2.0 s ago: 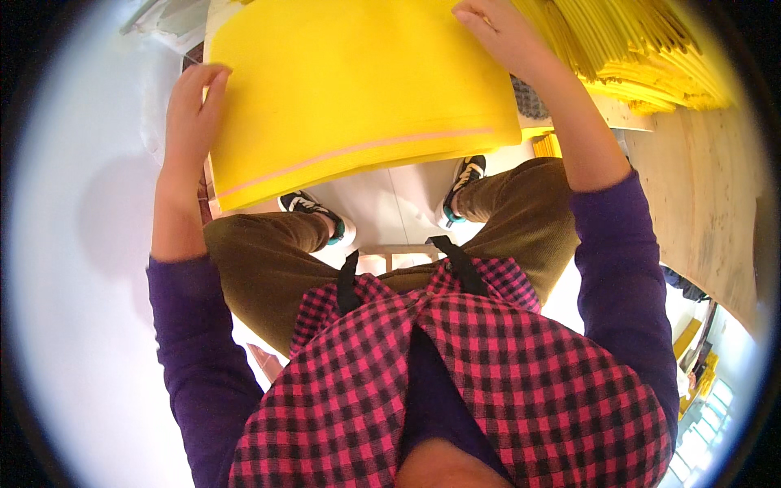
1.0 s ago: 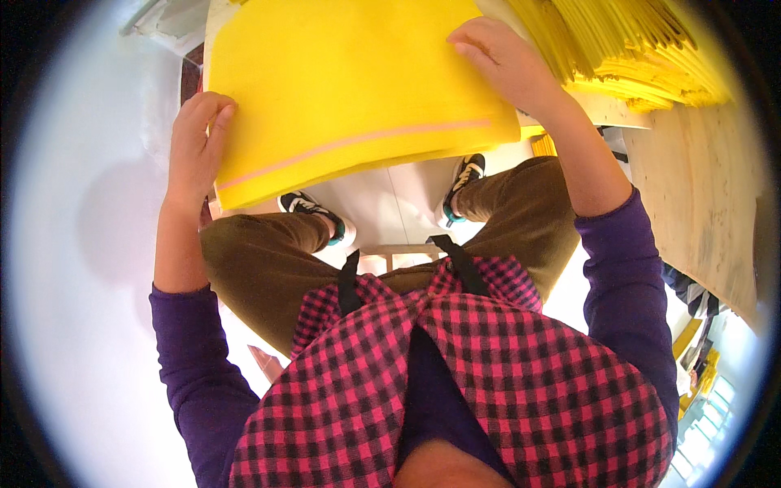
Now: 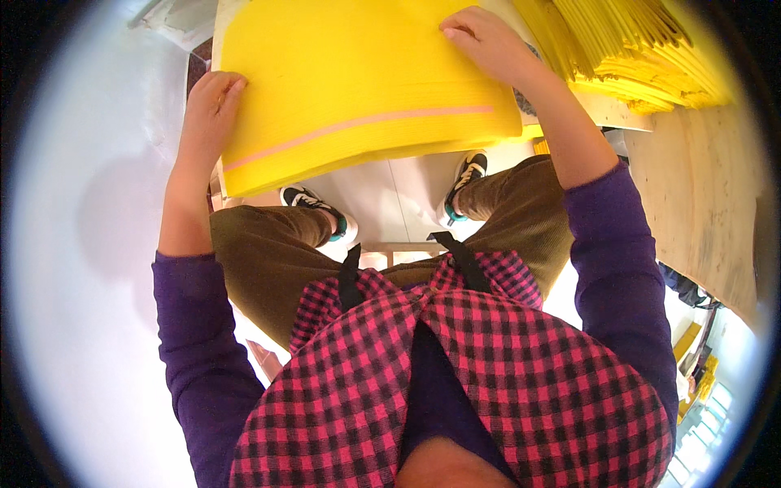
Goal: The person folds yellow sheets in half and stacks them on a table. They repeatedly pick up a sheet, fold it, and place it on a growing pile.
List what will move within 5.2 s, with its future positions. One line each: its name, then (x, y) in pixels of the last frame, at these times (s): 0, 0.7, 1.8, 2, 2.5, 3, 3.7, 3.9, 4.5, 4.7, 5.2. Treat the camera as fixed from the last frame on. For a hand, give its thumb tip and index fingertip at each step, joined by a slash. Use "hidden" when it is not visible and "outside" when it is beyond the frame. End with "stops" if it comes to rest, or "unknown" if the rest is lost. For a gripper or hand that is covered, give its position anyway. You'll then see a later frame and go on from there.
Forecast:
bunch of yellow sheets with a pink stripe: (361, 71) (355, 73) (368, 58) (369, 58) (378, 51) (378, 51) (381, 49) stops
left hand: (240, 81)/(239, 80) (210, 114)/(216, 98) (249, 145)/(243, 117) (248, 145)/(243, 116) (246, 140)/(240, 105) (382, 81)/(395, 48) (404, 113)/(402, 69) (404, 115)/(403, 71) (398, 115)/(403, 73) (400, 115)/(404, 72) (406, 117)/(404, 73)
right hand: (466, 35)/(467, 37) (485, 47)/(477, 35) (513, 77)/(509, 59) (511, 83)/(504, 63) (523, 97)/(514, 79) (506, 108)/(502, 87) (487, 119)/(495, 85) (489, 118)/(496, 84) (491, 111)/(498, 80) (493, 109)/(501, 76) (492, 93)/(493, 76)

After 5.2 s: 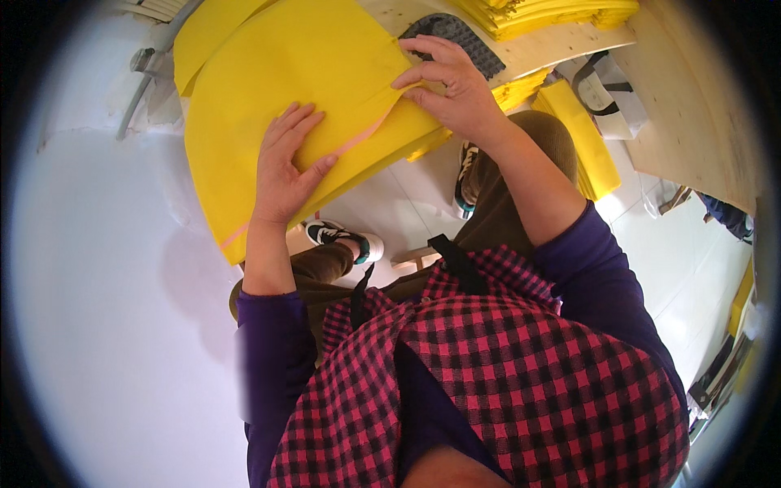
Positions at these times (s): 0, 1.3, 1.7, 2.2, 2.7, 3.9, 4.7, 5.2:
left hand: (337, 155)/(320, 116) (303, 137)/(306, 113) (305, 135)/(304, 111) (307, 134)/(307, 111) stops
right hand: (409, 91)/(399, 75) (447, 51)/(455, 49) (430, 82)/(421, 65) (416, 84)/(414, 80) (411, 79)/(411, 77) (389, 66)/(389, 65) (384, 60)/(381, 61) (370, 45)/(361, 41)

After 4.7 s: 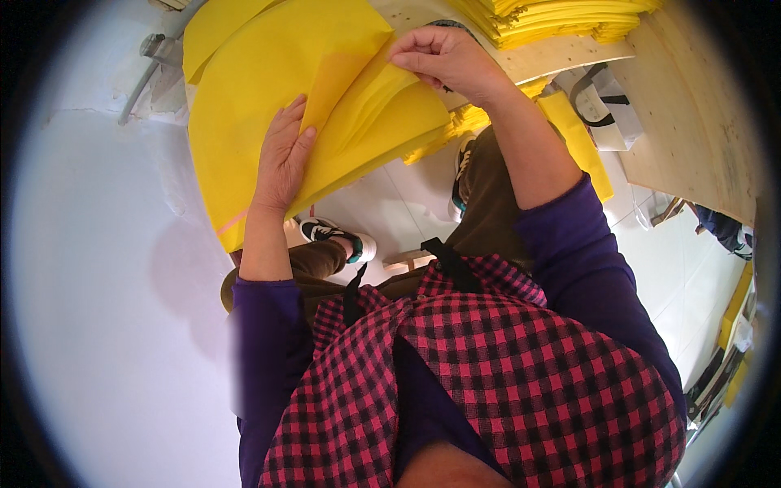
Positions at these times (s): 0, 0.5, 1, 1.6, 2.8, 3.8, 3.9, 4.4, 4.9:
right hand: (392, 59)/(388, 59) (379, 43)/(371, 39) (378, 37)/(370, 35) (380, 39)/(369, 36) (379, 35)/(366, 26) (411, 85)/(414, 79) (409, 82)/(412, 77) (408, 78)/(410, 77) (397, 68)/(401, 67)

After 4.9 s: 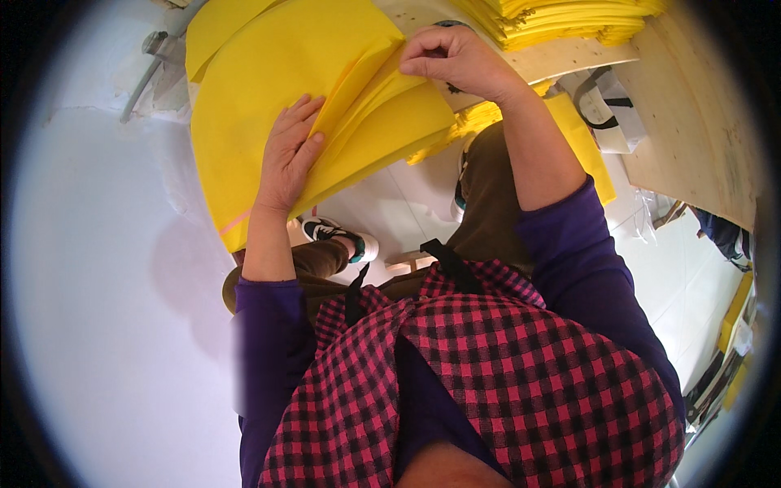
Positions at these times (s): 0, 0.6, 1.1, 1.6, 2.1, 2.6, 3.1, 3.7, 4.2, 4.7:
left hand: (324, 135)/(326, 109) (343, 154)/(332, 110) (338, 150)/(333, 111) (336, 148)/(332, 111) (335, 148)/(332, 111) (335, 148)/(332, 113) (337, 147)/(332, 112) (336, 144)/(332, 113) (333, 142)/(325, 114) (306, 120)/(309, 109)
right hand: (403, 69)/(406, 68) (384, 59)/(389, 57) (385, 58)/(385, 56) (394, 67)/(380, 43) (395, 68)/(377, 30) (392, 60)/(376, 28) (382, 54)/(365, 26) (416, 88)/(392, 54) (380, 70)/(376, 62) (438, 51)/(438, 46)

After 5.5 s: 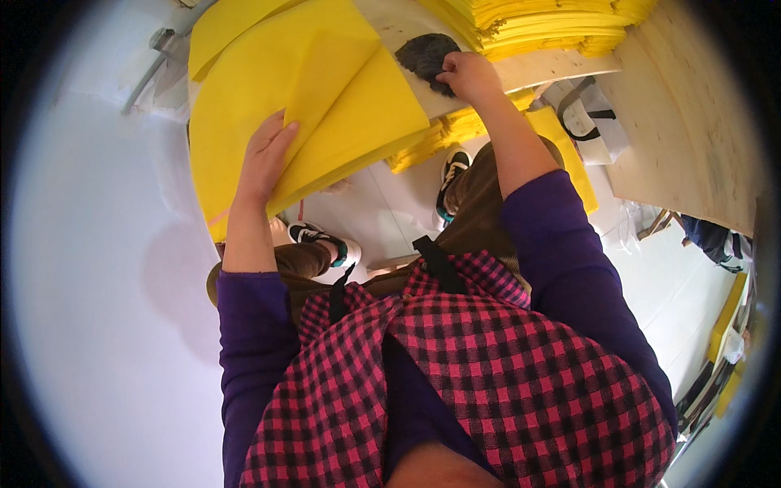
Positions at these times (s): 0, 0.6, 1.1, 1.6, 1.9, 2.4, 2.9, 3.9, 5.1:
left hand: (293, 124)/(295, 115) (296, 123)/(299, 116) (299, 125)/(301, 112) (306, 129)/(310, 117) (317, 144)/(315, 116) (302, 132)/(303, 115) (308, 135)/(310, 116) (305, 134)/(308, 118) (312, 143)/(314, 116)
right hand: (439, 76)/(448, 72) (447, 71)/(450, 68) (411, 103)/(409, 93) (390, 79)/(393, 76) (374, 67)/(372, 63) (408, 97)/(403, 85) (396, 88)/(400, 84) (406, 102)/(403, 91) (392, 67)/(395, 61)

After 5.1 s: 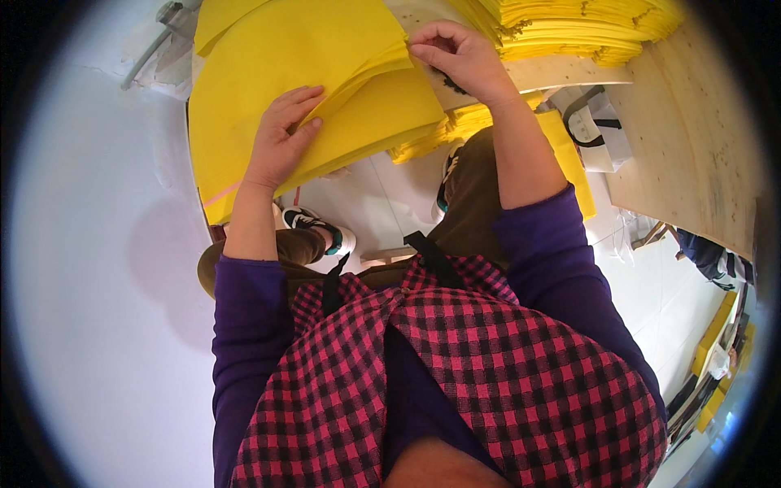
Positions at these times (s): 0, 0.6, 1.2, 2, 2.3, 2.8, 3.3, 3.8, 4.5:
bunch of yellow sheets with a pink stripe: (300, 70) (301, 70) (302, 71) (301, 68) (304, 66) (296, 66) (286, 80) (279, 79) (274, 82)
left hand: (319, 125)/(324, 98) (314, 119)/(320, 98) (331, 135)/(328, 99) (319, 126)/(326, 98) (320, 126)/(328, 100) (322, 125)/(327, 98) (223, 184)/(225, 146) (200, 177)/(199, 161) (198, 173)/(196, 158)
right hand: (410, 54)/(412, 49) (420, 93)/(421, 88) (404, 71)/(414, 66) (418, 56)/(413, 38) (401, 72)/(390, 27) (401, 81)/(384, 64) (395, 69)/(391, 59) (408, 65)/(403, 56) (418, 51)/(415, 45)

